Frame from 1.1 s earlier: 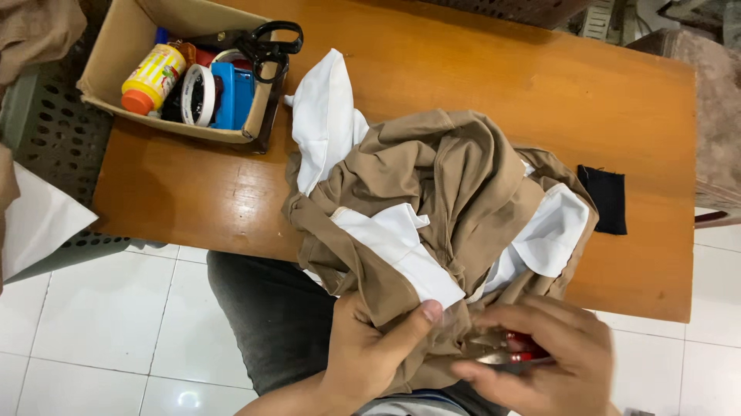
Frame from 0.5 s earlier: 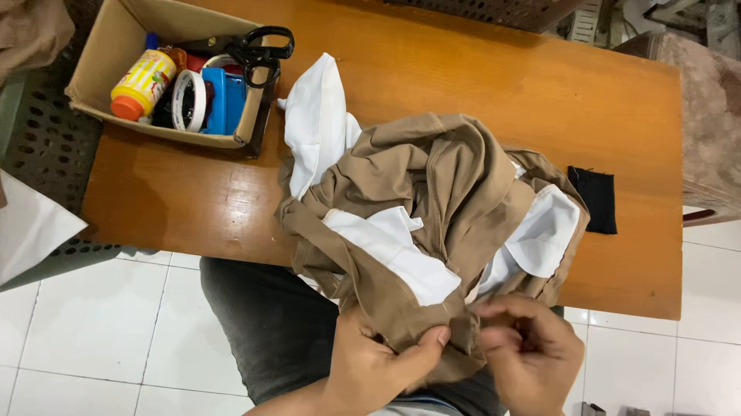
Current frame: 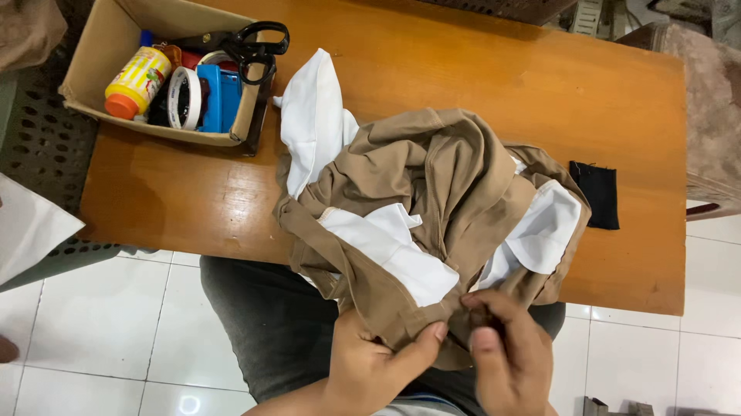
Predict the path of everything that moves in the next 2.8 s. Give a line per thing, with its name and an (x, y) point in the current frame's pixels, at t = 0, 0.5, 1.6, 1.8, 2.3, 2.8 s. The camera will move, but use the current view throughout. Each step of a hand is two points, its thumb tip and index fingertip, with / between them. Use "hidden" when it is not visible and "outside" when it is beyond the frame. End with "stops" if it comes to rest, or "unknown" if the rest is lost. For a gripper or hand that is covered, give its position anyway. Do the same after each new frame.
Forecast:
left hand: (440, 325)/(430, 321) (439, 321)/(436, 320) (438, 319)/(434, 332) (437, 319)/(429, 339) (437, 320)/(435, 321) (432, 315)/(428, 321)
right hand: (483, 331)/(470, 304) (451, 335)/(456, 325) (450, 324)/(454, 318) (455, 324)/(454, 324) (456, 325)/(452, 329) (452, 326)/(462, 334)

